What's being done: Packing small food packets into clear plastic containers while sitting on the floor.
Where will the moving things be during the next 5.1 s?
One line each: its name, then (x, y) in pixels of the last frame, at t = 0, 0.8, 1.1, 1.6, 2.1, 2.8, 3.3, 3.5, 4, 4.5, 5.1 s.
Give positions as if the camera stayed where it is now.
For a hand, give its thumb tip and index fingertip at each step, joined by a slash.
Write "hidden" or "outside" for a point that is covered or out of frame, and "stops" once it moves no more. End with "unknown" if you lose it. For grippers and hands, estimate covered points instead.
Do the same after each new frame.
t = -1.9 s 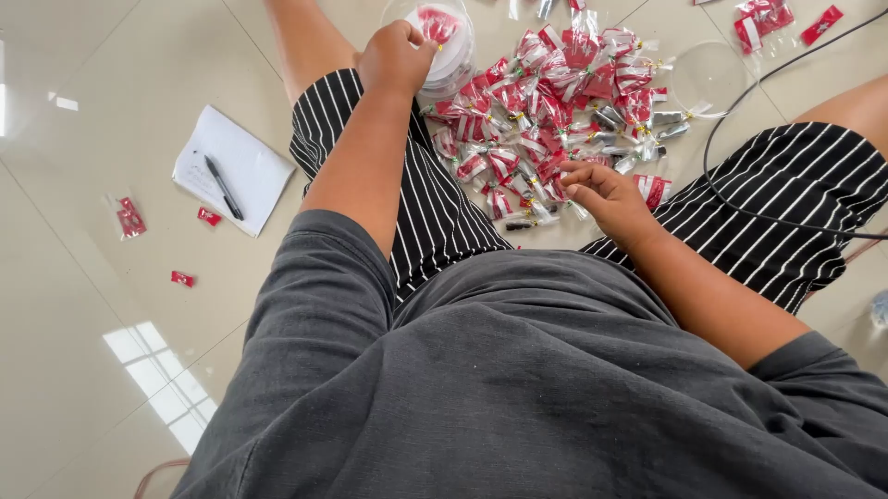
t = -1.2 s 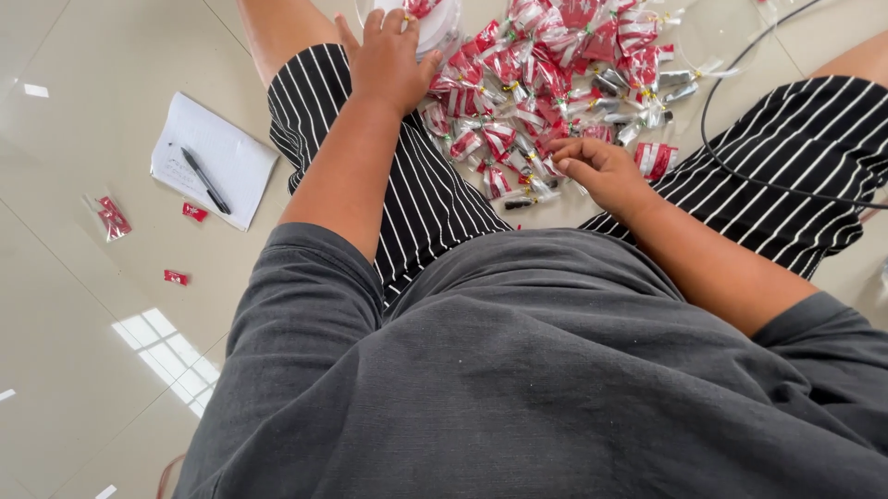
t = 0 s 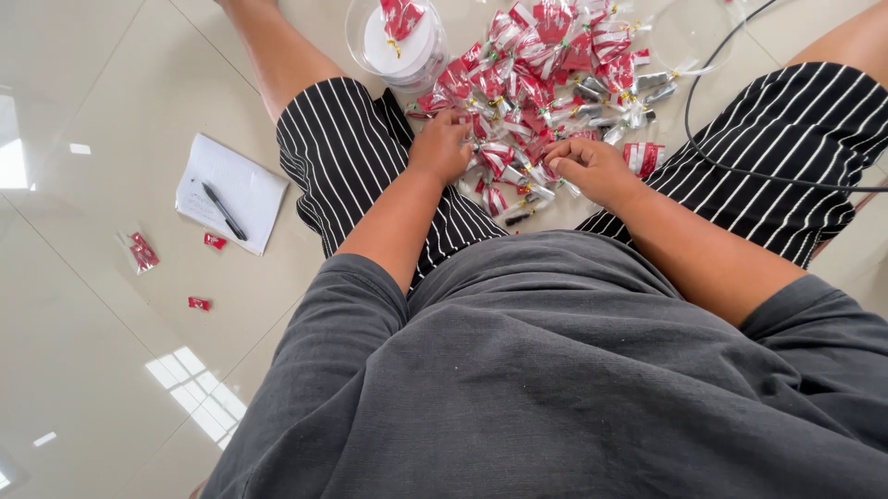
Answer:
left hand: (472, 147)/(470, 130) (520, 210)/(529, 204) (525, 209)/(532, 193) (522, 203)/(518, 203) (520, 191)/(516, 198) (520, 197)/(516, 200) (523, 194)/(517, 194) (523, 193)/(518, 193) (519, 189)/(519, 185) (516, 191)/(514, 184) (522, 195)/(528, 176)
right hand: (554, 166)/(550, 160) (542, 191)/(528, 174) (537, 190)/(529, 184) (525, 186)/(521, 177) (533, 185)/(531, 176) (529, 191)/(535, 189) (533, 189)/(538, 188) (535, 187)/(539, 186) (537, 183)/(536, 185) stops

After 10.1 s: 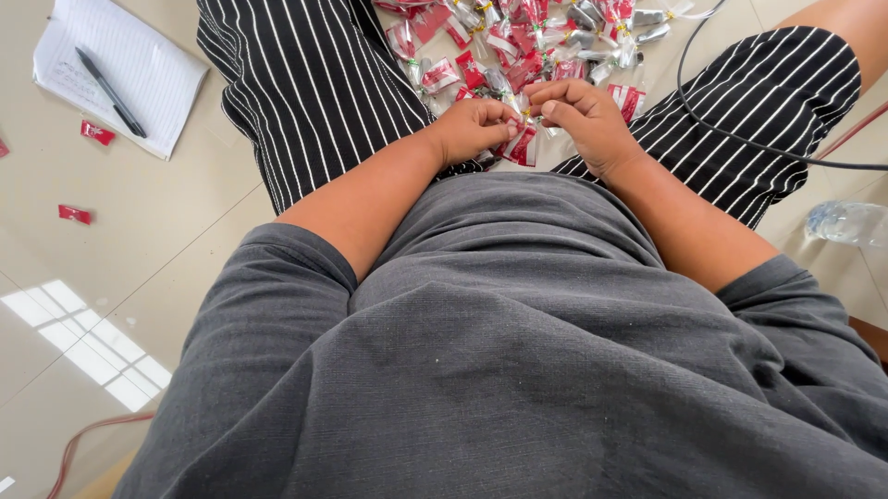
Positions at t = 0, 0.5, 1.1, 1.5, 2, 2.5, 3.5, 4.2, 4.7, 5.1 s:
red packet in clear bag with gold tie: (520, 141) (522, 149) (521, 144) (516, 150) stops
left hand: (509, 133)/(517, 129) (513, 140)/(518, 140) (514, 134)/(517, 138) (510, 142)/(513, 137) (507, 147)/(511, 146) (508, 149)/(507, 151) (505, 145)/(507, 140) (501, 153)/(501, 147) (506, 154)/(504, 147) (513, 147)/(510, 148)
right hand: (548, 110)/(538, 102) (537, 130)/(531, 110) (546, 124)/(549, 114) (526, 136)/(531, 126) (531, 140)/(532, 130) (529, 147)/(533, 130) (529, 136)/(530, 134) (525, 161)/(527, 152) (532, 150)/(536, 140) (539, 135)/(543, 134)

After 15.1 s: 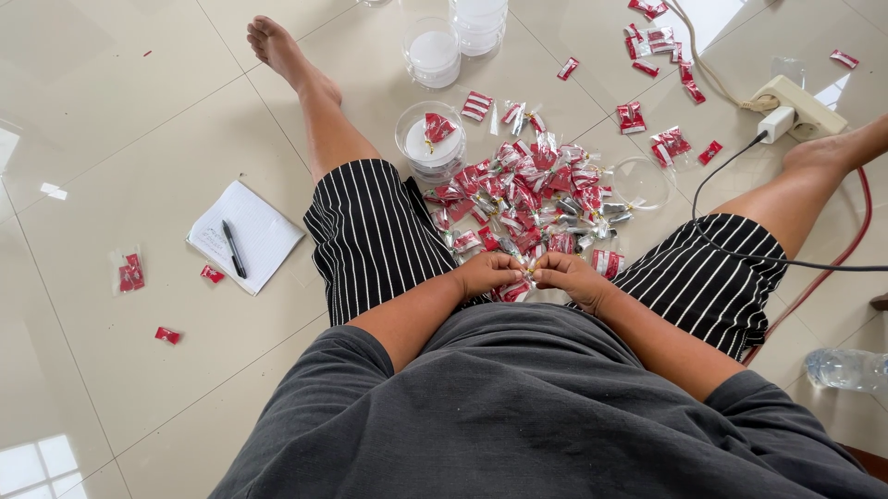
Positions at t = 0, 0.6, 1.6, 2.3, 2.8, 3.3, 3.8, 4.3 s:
red packet in clear bag with gold tie: (516, 288) (517, 289) (515, 290) (514, 289) (515, 288) (517, 287) (517, 289) (438, 163)
left hand: (519, 276)/(524, 271) (522, 279)/(526, 273) (521, 281)/(525, 274) (519, 281)/(523, 276) (520, 280)/(522, 275) (522, 280)/(526, 274) (522, 279)/(528, 272) (430, 148)/(432, 140)
right hand: (532, 274)/(534, 269) (533, 279)/(537, 279) (533, 278)/(536, 277) (532, 276)/(525, 265) (532, 275)/(527, 265) (533, 268)/(529, 267) (533, 271)/(531, 267) (550, 257)/(539, 250)

